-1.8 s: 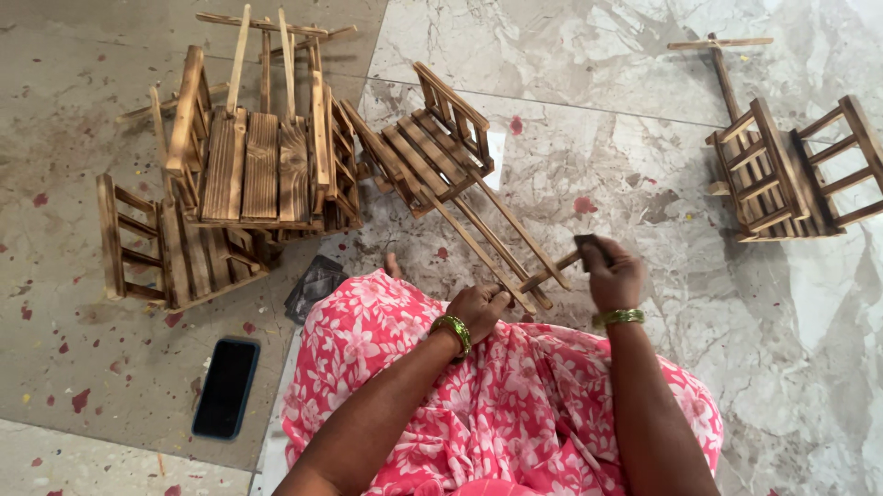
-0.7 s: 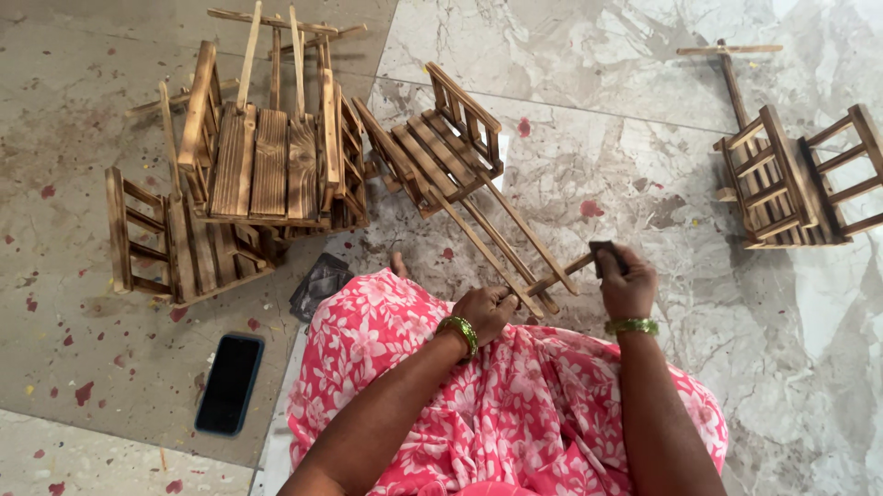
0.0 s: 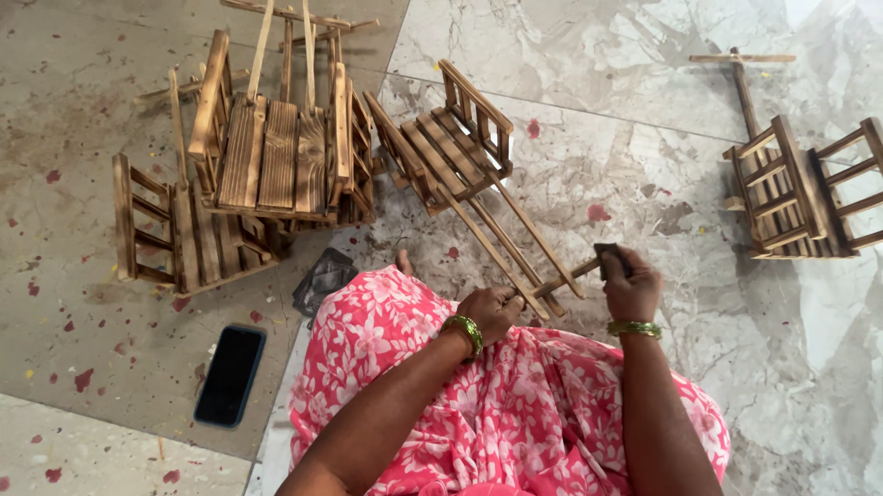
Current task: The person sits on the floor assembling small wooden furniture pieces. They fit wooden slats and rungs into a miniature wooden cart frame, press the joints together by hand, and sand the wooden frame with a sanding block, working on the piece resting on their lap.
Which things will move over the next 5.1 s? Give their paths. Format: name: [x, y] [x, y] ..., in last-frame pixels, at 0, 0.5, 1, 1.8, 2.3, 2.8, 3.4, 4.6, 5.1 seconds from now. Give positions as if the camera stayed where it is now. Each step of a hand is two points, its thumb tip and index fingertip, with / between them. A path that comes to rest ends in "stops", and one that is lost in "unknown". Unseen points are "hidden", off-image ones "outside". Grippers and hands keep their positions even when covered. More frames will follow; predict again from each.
miniature wooden cart: [461, 172] [459, 170] [467, 168] [476, 170] stops
dark sanding block: [606, 256] [602, 285] hidden hidden hidden hidden hidden hidden hidden
left hand: [521, 300]/[516, 299] [515, 286]/[521, 299] [536, 293]/[539, 289] [547, 301]/[542, 308] [543, 302]/[552, 296] [506, 259]/[553, 286] [503, 257]/[546, 270] [509, 256]/[547, 263] [501, 255]/[543, 257]
right hand: [597, 257]/[595, 251] [596, 275]/[590, 267] [531, 276]/[535, 271] [560, 292]/[556, 287] [545, 279]/[541, 276] [565, 300]/[565, 296] [544, 305]/[542, 301] [557, 291]/[556, 291] [554, 295]/[551, 290]

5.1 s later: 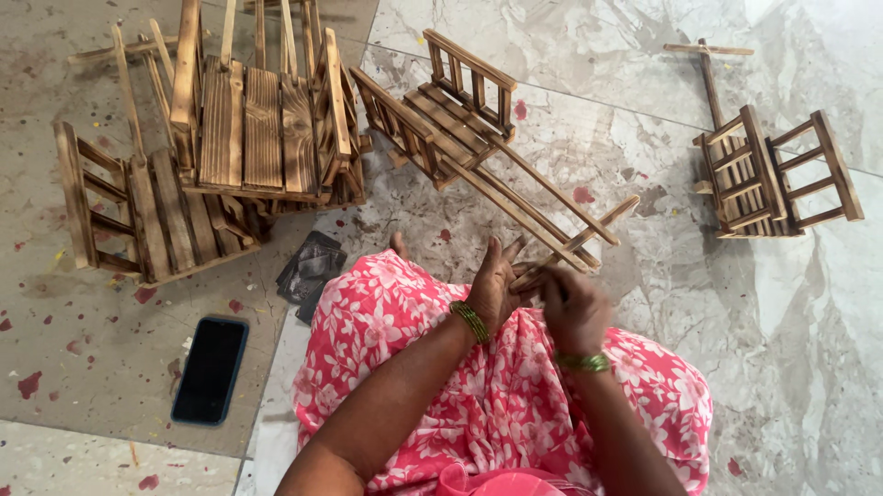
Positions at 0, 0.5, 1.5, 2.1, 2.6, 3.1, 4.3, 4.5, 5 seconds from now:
miniature wooden cart: [461, 145] [470, 140] [466, 137] [466, 134] [465, 136] [471, 151] [476, 138] [504, 124] [568, 181]
dark sanding block: hidden [577, 276] [577, 260] [534, 279] [575, 258] [558, 260] [644, 260] [642, 258] [632, 250]
left hand: [489, 237]/[524, 238] [524, 251]/[554, 255] [529, 271]/[537, 261] [525, 268]/[535, 260] [521, 267]/[533, 259] [523, 270]/[534, 264] [567, 249]/[557, 236] [600, 194]/[590, 183] [550, 101]/[564, 98]
right hand: [541, 276]/[539, 271] [586, 267]/[584, 258] [574, 259]/[569, 251] [551, 267]/[545, 263] [573, 257]/[566, 247] [567, 253]/[564, 244] [647, 259]/[644, 256] [645, 255]/[644, 251] [635, 244]/[633, 240]

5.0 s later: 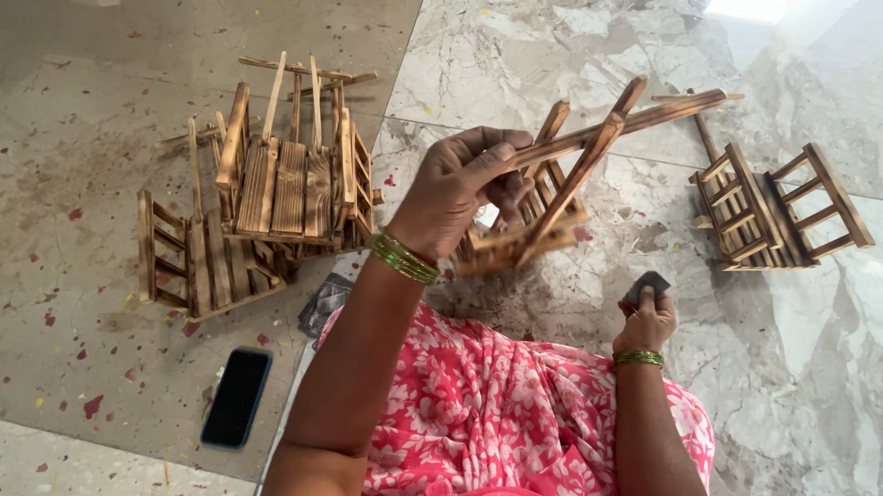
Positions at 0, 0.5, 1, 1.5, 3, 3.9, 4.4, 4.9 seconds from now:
miniature wooden cart: [538, 214] [558, 280] [560, 284] [567, 285] [568, 282] stops
dark sanding block: [647, 288] [611, 287] [621, 294] [648, 265] hidden hidden [611, 263] [653, 304]
left hand: [511, 148]/[529, 145] [517, 163]/[540, 134] [530, 265]/[515, 254] [529, 266]/[519, 246] [529, 265]/[517, 251] [529, 263]/[515, 246] [530, 264]/[516, 250] [524, 296]/[513, 240]
right hand: [650, 283]/[647, 279] [601, 285]/[596, 273] [623, 288]/[622, 276] [662, 255]/[668, 275] [586, 280]/[590, 286] [584, 278]/[585, 292] [607, 260]/[616, 277] [658, 293]/[669, 293]

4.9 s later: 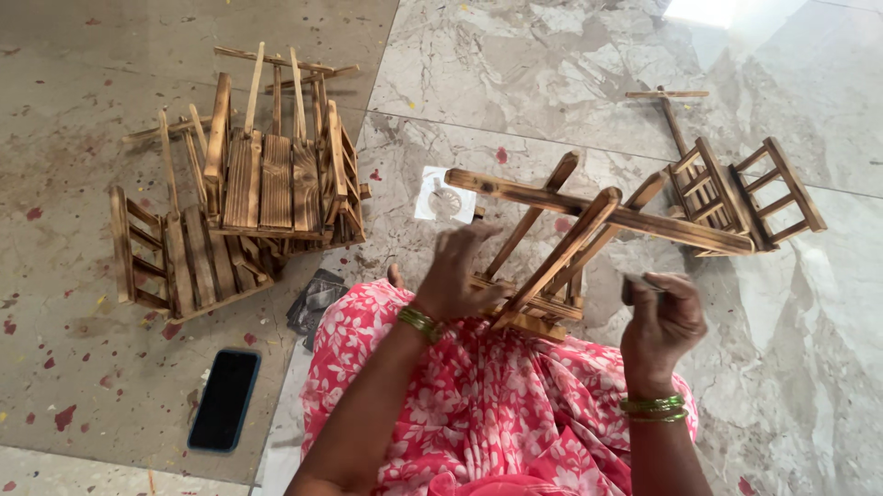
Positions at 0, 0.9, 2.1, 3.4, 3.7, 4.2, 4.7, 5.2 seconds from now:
dark sanding block: [636, 289] [713, 237] [700, 226] [741, 213] [686, 219] [743, 216] [748, 219] [736, 221]
left hand: [513, 287]/[501, 232] [526, 309]/[507, 272] [526, 298]/[501, 282] [527, 293]/[499, 276] [525, 295]/[495, 280] stops
right hand: [640, 279]/[650, 279] [737, 226]/[737, 225] [717, 213]/[714, 210] [741, 205]/[739, 206] [707, 211]/[700, 212] [743, 205]/[739, 208] [760, 211]/[757, 216] [755, 210]/[750, 215]

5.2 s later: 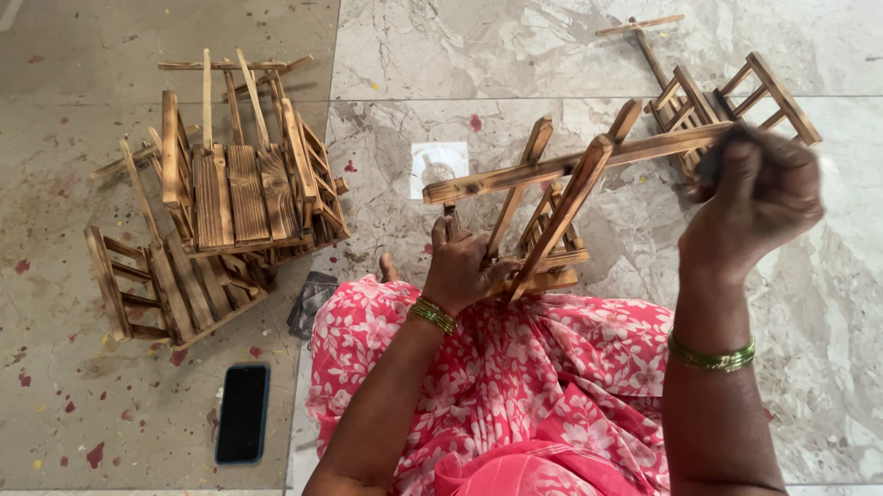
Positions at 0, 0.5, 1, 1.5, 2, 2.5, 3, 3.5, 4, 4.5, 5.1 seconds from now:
dark sanding block: [720, 153] [630, 170] [598, 199] [612, 187] [638, 175] [606, 199] [610, 172] [637, 169] [604, 204] [618, 182] [610, 208]
right hand: [738, 138]/[734, 144] [638, 165]/[642, 172] [618, 188]/[625, 191] [631, 176]/[635, 184] [692, 163]/[700, 162] [631, 186]/[642, 203] [642, 151]/[640, 152] [664, 167]/[665, 163] [631, 181]/[630, 189] [645, 179]/[646, 184] [637, 193]/[650, 200]

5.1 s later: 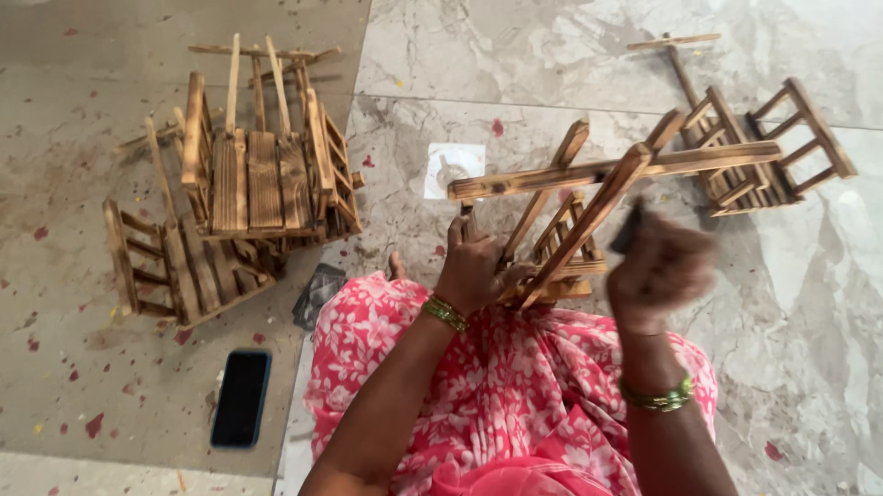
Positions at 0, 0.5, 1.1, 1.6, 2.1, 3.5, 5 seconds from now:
miniature wooden cart: [571, 245] [566, 245] [567, 247] [565, 245] [566, 242] [564, 242] [457, 152]
dark sanding block: [629, 226] [630, 220] [679, 216] [619, 222] [646, 178] [736, 154] [680, 290]
left hand: [534, 266]/[504, 254] [532, 268]/[499, 260] [530, 268]/[501, 257] [532, 266]/[501, 260] [531, 265]/[500, 258] [533, 265]/[500, 255] [519, 172]/[567, 156]
right hand: [660, 213]/[672, 221] [660, 210]/[659, 216] [720, 202]/[719, 205] [660, 203]/[661, 213] [677, 177]/[675, 182] [754, 132]/[752, 135] [692, 290]/[686, 289]

